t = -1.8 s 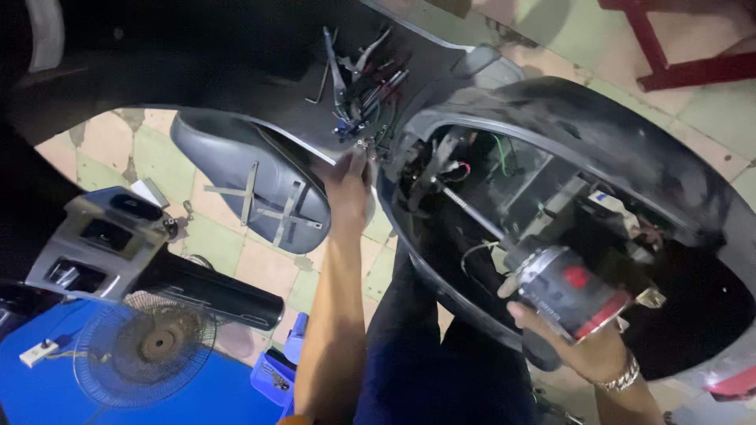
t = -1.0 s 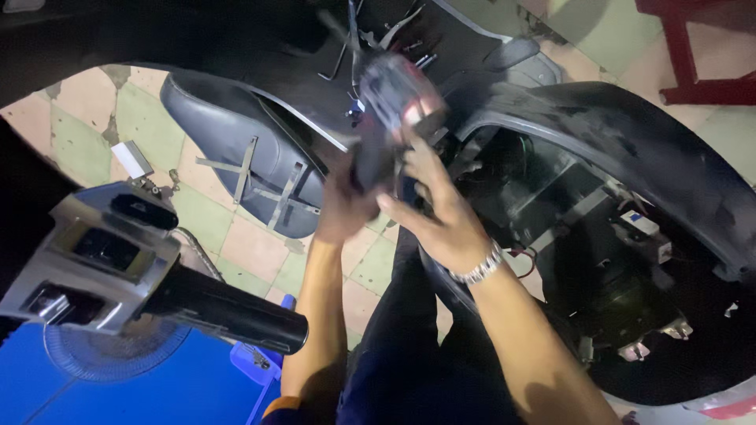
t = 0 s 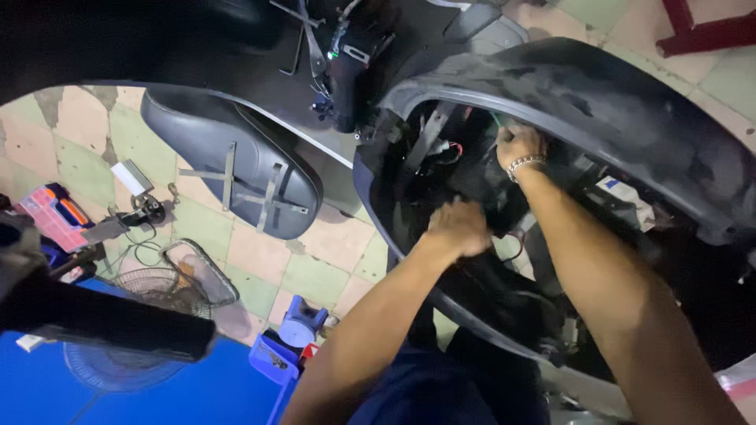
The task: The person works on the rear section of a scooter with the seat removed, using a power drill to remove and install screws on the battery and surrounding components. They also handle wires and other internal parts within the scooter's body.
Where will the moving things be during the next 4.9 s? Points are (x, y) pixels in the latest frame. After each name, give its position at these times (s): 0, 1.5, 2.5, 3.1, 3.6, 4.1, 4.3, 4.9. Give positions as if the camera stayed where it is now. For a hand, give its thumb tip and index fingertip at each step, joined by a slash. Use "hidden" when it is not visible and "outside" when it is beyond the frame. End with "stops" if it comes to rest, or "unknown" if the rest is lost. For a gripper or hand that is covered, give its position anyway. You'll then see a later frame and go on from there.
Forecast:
gray battery with white label: hidden hidden hidden hidden hidden (466, 168) (477, 164) (515, 182)
short green jumper wire: (497, 122) hidden (496, 138) (492, 138) (485, 146) (499, 183) (523, 185) (546, 213)
red and black cable with connector: (449, 150) hidden (448, 173) (428, 189) (435, 189) (446, 247) stops
left hand: (484, 228)/(472, 211) (446, 161)/(435, 168) (467, 166)/(449, 163) (444, 179)/(427, 172) (462, 180)/(448, 166) (454, 181)/(438, 155) (459, 184)/(448, 157) (485, 200)/(488, 151)
right hand: (499, 129)/(505, 133) (502, 138)/(506, 131) (511, 138)/(515, 149) (504, 140)/(510, 149) (501, 145)/(506, 154) (520, 180)/(521, 182) (540, 201)/(542, 198) (566, 308)/(570, 278)

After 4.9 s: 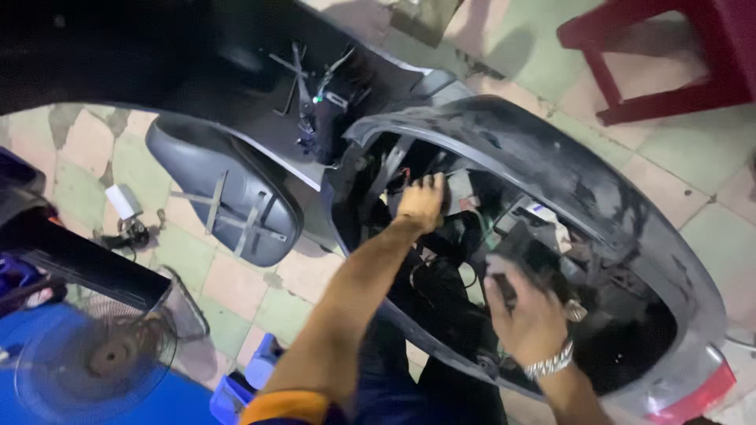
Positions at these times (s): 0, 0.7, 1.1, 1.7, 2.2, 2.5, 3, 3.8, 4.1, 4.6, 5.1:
cordless power drill: (330, 114) (330, 114) (330, 114) (330, 114) (330, 114) (344, 71) (346, 284) (399, 325) (399, 321) (395, 319) (392, 315)
gray battery with white label: (451, 191) outside (289, 343) (368, 228) (384, 229) (384, 229) (384, 229) (401, 230) stops
short green jumper wire: (481, 221) outside outside (375, 279) hidden hidden hidden (416, 291) stops
left hand: (435, 217)/(434, 174) outside (279, 356)/(293, 301) (392, 243)/(396, 236) (345, 163)/(343, 152) (363, 111)/(333, 80) (297, 298)/(311, 274) (391, 242)/(389, 233) (393, 244)/(392, 234) (390, 247)/(390, 233) (392, 239)/(391, 231)
right hand: (486, 277)/(490, 256) outside (320, 352)/(329, 333) (364, 300)/(371, 296) (354, 246)/(363, 240) (314, 220)/(327, 210) (307, 275)/(317, 267) (362, 299)/(361, 304) (359, 293)/(359, 298) (356, 292)/(358, 298) (351, 288)/(357, 294)

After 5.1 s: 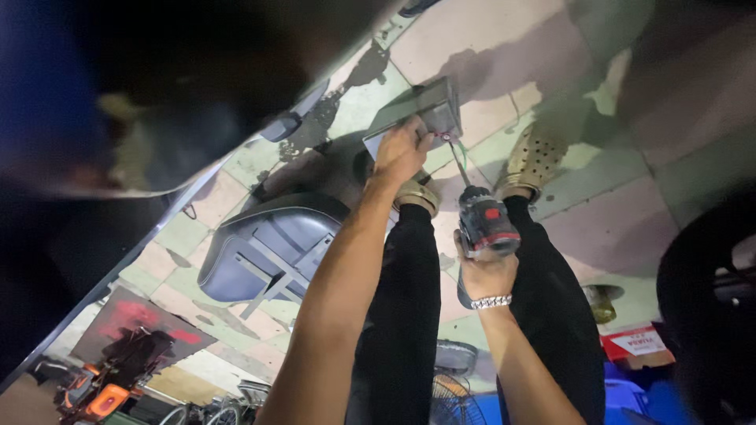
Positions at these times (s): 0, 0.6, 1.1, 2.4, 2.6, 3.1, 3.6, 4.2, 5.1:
cordless power drill: (486, 227) (457, 219) (449, 202) (445, 211) (451, 213) (446, 285) (334, 313) outside outside
gray battery with white label: (413, 118) (413, 117) (412, 149) (409, 131) (413, 129) (355, 166) (355, 166) (355, 166) hidden
short green jumper wire: (463, 156) (463, 156) hidden hidden (482, 134) (401, 172) hidden hidden hidden
left hand: (432, 135)/(421, 130) (431, 138)/(422, 135) (454, 192)/(447, 178) (438, 138)/(428, 145) (441, 137)/(438, 147) (363, 184)/(374, 183) (207, 128)/(208, 116) (271, 261)/(282, 250) (311, 245)/(330, 230)
right hand: (455, 234)/(474, 229) (466, 248)/(478, 232) (455, 224)/(476, 197) (441, 240)/(469, 184) (446, 241)/(470, 185) (437, 298)/(431, 260) (357, 318)/(352, 294) outside/(418, 372) outside

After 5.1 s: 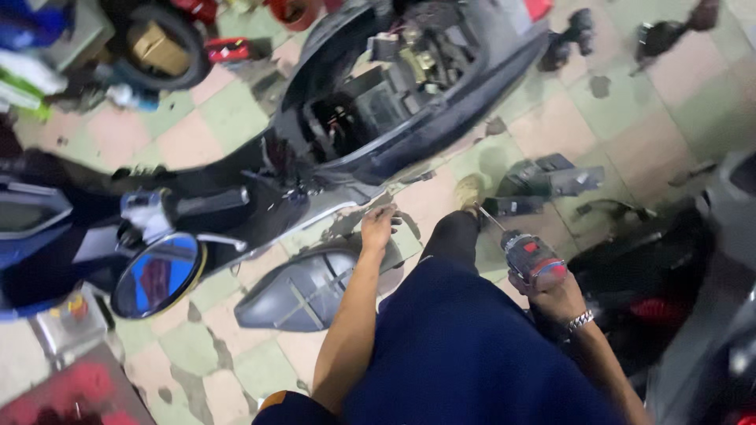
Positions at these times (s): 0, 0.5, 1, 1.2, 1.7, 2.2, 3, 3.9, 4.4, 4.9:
cordless power drill: (533, 261) (496, 181) (449, 132) (438, 124) (451, 124) (464, 119) (459, 78) (405, 117) (413, 131) (412, 138)
left hand: (392, 208)/(397, 208) (393, 191)/(397, 190) (427, 188)/(414, 187) (415, 201)/(402, 203) (393, 199)/(377, 202) (394, 194)/(375, 196) (397, 164)/(365, 162) (397, 158)/(369, 159) (398, 160)/(370, 160) (400, 151)/(373, 159)
right hand: (512, 281)/(523, 271) (499, 212)/(486, 203) (446, 157)/(447, 151) (437, 147)/(435, 144) (451, 146)/(450, 147) (464, 143)/(463, 139) (456, 107)/(451, 106) (400, 141)/(400, 134) (415, 151)/(417, 148) (415, 155)/(425, 141)

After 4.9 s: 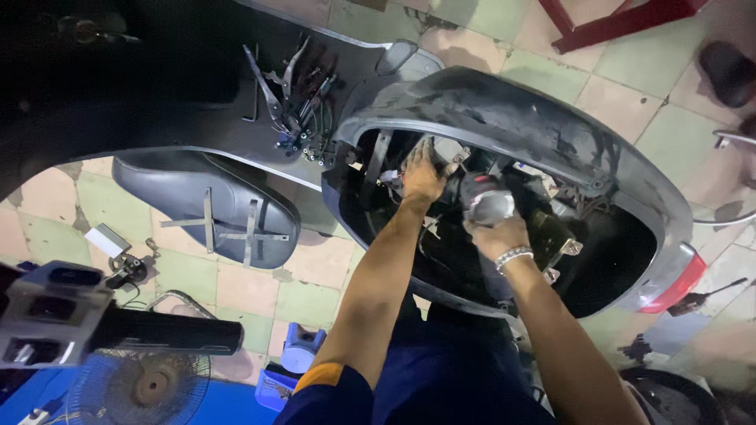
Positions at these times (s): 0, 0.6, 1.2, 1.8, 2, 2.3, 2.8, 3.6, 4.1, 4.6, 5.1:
cordless power drill: (484, 201) (514, 194) (492, 191) (512, 177) (509, 172) (495, 193) (503, 202) (532, 213) (473, 219) (463, 214) (469, 209)
gray battery: (442, 155) (464, 167) (464, 167) (464, 167) (464, 167) (464, 167) (430, 164) (422, 153) stops
short green jumper wire: hidden hidden hidden hidden hidden hidden hidden (347, 154) (317, 132) hidden hidden
left hand: (458, 169)/(427, 137) (534, 171)/(502, 173) (530, 161)/(501, 167) (551, 157)/(522, 163) (544, 152)/(515, 154) (463, 158)/(456, 163) (467, 167)/(445, 155) (297, 174)/(300, 172) (293, 147)/(295, 146) (326, 190)/(331, 190) (327, 190)/(332, 189)
right hand: (466, 224)/(489, 217) (492, 206)/(504, 205) (475, 213)/(487, 213) (474, 201)/(488, 201) (477, 198)/(490, 199) (483, 206)/(498, 200) (475, 220)/(484, 208) (502, 256)/(502, 245) (471, 253)/(473, 239) (461, 245)/(467, 227) (463, 240)/(461, 224)

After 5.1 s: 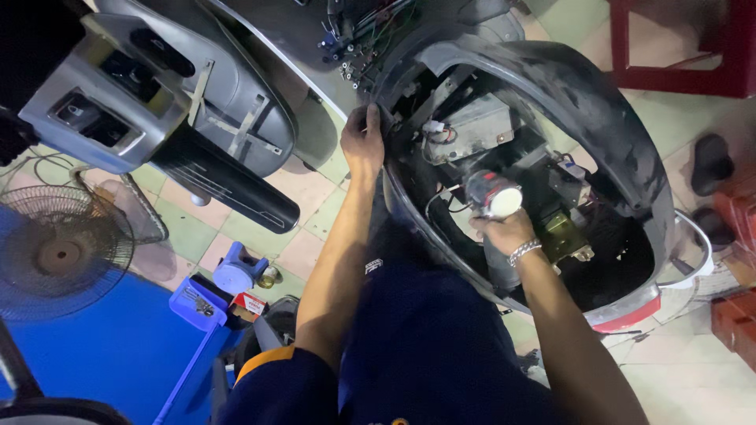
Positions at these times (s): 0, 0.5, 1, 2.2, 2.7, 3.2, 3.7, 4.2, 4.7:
cordless power drill: (493, 196) (465, 191) (459, 192) (446, 190) (451, 196) (466, 237) (482, 257) (476, 244) (466, 247)
red and black cable with connector: (438, 130) (438, 130) (438, 130) (438, 130) (438, 130) (433, 110) (432, 114) (432, 106) (431, 103)
left hand: (371, 107)/(372, 109) (377, 123)/(365, 115) (472, 186)/(456, 174) (460, 181)/(454, 173) (454, 172)/(447, 164) (427, 141)/(423, 137) (425, 152)/(423, 140) (426, 142)/(421, 132) (416, 120)/(410, 117)
right hand: (472, 221)/(477, 207) (473, 212)/(486, 178) (459, 216)/(471, 199) (445, 215)/(462, 183) (449, 232)/(472, 182) (467, 270)/(497, 224) (459, 285)/(510, 249) (460, 272)/(497, 259) (445, 274)/(493, 236)

